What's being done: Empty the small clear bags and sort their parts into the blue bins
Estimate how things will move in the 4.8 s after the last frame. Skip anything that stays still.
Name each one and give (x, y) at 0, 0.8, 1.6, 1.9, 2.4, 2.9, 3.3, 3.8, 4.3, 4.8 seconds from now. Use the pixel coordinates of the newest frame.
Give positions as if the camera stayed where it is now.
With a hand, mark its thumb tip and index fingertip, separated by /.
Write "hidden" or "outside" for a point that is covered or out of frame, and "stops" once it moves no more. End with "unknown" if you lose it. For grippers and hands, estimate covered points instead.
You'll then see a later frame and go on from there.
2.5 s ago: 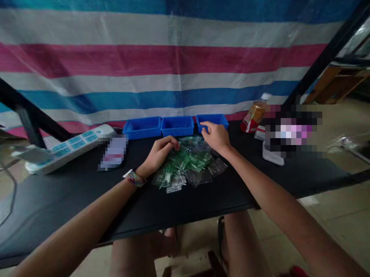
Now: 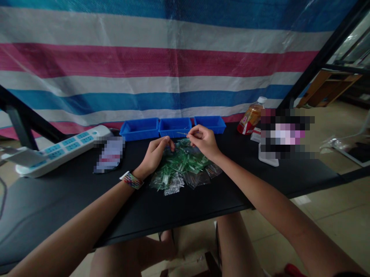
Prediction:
thin pale stick: hidden hidden hidden (184, 142) (182, 145) (180, 142) (181, 142) (181, 143) (182, 142) (180, 126)
left hand: (171, 136)/(174, 150) (171, 139)/(175, 150) (172, 139)/(175, 150) (171, 139)/(175, 150) (178, 144)/(177, 151) (177, 144)/(174, 147) (179, 147)/(175, 147) (178, 145)/(175, 150) (178, 146)/(175, 148) (174, 142)/(175, 148)
right hand: (187, 137)/(189, 136) (189, 155)/(184, 156) (188, 151)/(186, 154) (189, 144)/(186, 145) (185, 142)/(183, 143) (184, 142)/(184, 141) (184, 143)/(187, 142) (185, 145)/(187, 143) (183, 144)/(188, 143) (190, 130)/(189, 125)

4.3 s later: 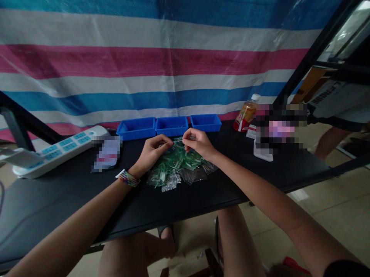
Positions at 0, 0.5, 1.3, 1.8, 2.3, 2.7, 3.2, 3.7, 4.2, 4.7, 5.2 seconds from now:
thin pale stick: (178, 140) (176, 124) hidden hidden hidden hidden hidden hidden hidden hidden hidden
small clear bag: hidden hidden hidden (191, 139) (180, 134) (173, 143) (167, 134) hidden hidden hidden hidden
left hand: (174, 143)/(172, 146) (170, 140)/(171, 145) (172, 143)/(172, 147) (171, 143)/(172, 147) (173, 141)/(172, 147) (169, 135)/(170, 154) (166, 137)/(164, 137) (137, 123)/(139, 126) (161, 135)/(163, 139) (176, 145)/(171, 147) (175, 142)/(174, 145)
right hand: (179, 142)/(184, 140) (186, 128)/(185, 123) (201, 138)/(201, 139) (192, 137)/(194, 140) (183, 135)/(183, 134) (177, 145)/(180, 142) (189, 135)/(187, 129) (195, 150)/(193, 146) (190, 137)/(186, 139) (176, 144)/(180, 139) (181, 142)/(176, 143)

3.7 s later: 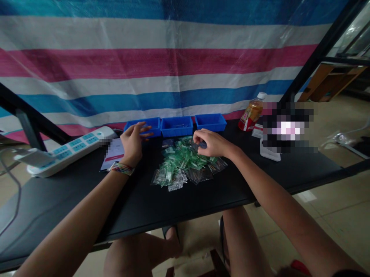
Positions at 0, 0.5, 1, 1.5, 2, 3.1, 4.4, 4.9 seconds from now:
small clear bag: hidden hidden (181, 140) (180, 141) (166, 128) hidden hidden hidden
small clear bag: hidden hidden hidden hidden hidden (185, 139) (163, 125) hidden
left hand: (143, 123)/(145, 126) (167, 135)/(168, 139) (182, 144)/(177, 147) (181, 142)/(180, 144) (165, 132)/(162, 129) (182, 142)/(182, 139) (163, 131)/(158, 126) (149, 129)/(150, 127)
right hand: (200, 149)/(198, 145) (195, 137)/(192, 138) (182, 143)/(186, 138) (187, 141)/(181, 143) (197, 139)/(194, 136) (188, 137)/(188, 135) (191, 140)/(187, 137) (193, 142)/(188, 142)

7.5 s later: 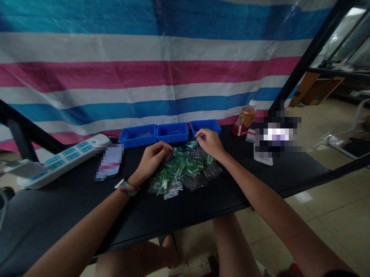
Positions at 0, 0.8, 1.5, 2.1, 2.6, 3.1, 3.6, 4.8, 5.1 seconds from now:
small bag of green parts: (194, 134) (204, 130) (204, 130) (204, 130) (204, 130) hidden hidden hidden hidden
small bag of green parts: hidden hidden (177, 150) (174, 151) (176, 148) (195, 126) (207, 130) hidden hidden
left hand: (170, 149)/(172, 150) (173, 153)/(176, 150) (179, 153)/(172, 152) (173, 146)/(173, 159) (175, 150)/(172, 153) (173, 151)/(177, 151) (177, 156)/(181, 152) (175, 150)/(174, 156) (176, 151)/(173, 151)
right hand: (198, 138)/(194, 138) (195, 142)/(192, 143) (176, 155)/(179, 150) (179, 152)/(177, 153) (180, 149)/(178, 145) (198, 129)/(199, 126) (195, 141)/(191, 142) (179, 151)/(179, 150) (180, 145)/(183, 145)

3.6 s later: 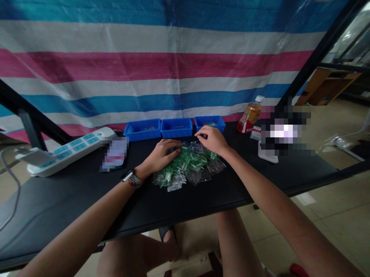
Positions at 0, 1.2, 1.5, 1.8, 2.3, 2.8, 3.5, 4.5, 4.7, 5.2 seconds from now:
thin pale stick: hidden (181, 143) (182, 142) (182, 142) (179, 126) (179, 126) (179, 126) hidden hidden hidden
left hand: (181, 150)/(185, 147) (179, 143)/(178, 150) (181, 144)/(177, 145) (180, 145)/(176, 145) (174, 141)/(173, 140) (175, 143)/(175, 143) stops
right hand: (199, 136)/(195, 137) (183, 144)/(183, 143) (185, 139)/(187, 139) (184, 142)/(188, 140) (189, 135)/(187, 125) (197, 139)/(191, 137) (196, 138)/(195, 138) (183, 138)/(186, 138) stops

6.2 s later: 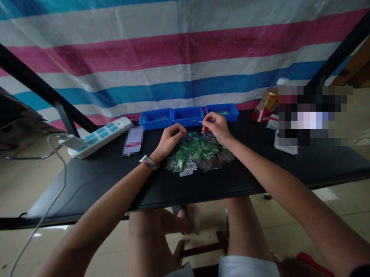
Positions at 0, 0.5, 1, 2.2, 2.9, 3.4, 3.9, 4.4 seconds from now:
thin pale stick: (197, 121) (191, 115) (191, 115) hidden hidden hidden hidden hidden
thin pale stick: hidden hidden hidden (192, 128) (192, 112) hidden hidden hidden
left hand: (186, 133)/(185, 135) (184, 132)/(184, 135) (185, 132)/(184, 135) (190, 130)/(186, 133) (182, 129)/(183, 128) (189, 138)/(191, 135) stops
right hand: (200, 122)/(205, 121) (215, 113)/(211, 112) (204, 136)/(207, 136) (195, 129)/(198, 126) (202, 119)/(199, 111) (212, 131)/(211, 130) (212, 131)/(210, 132) (200, 126)/(205, 119)

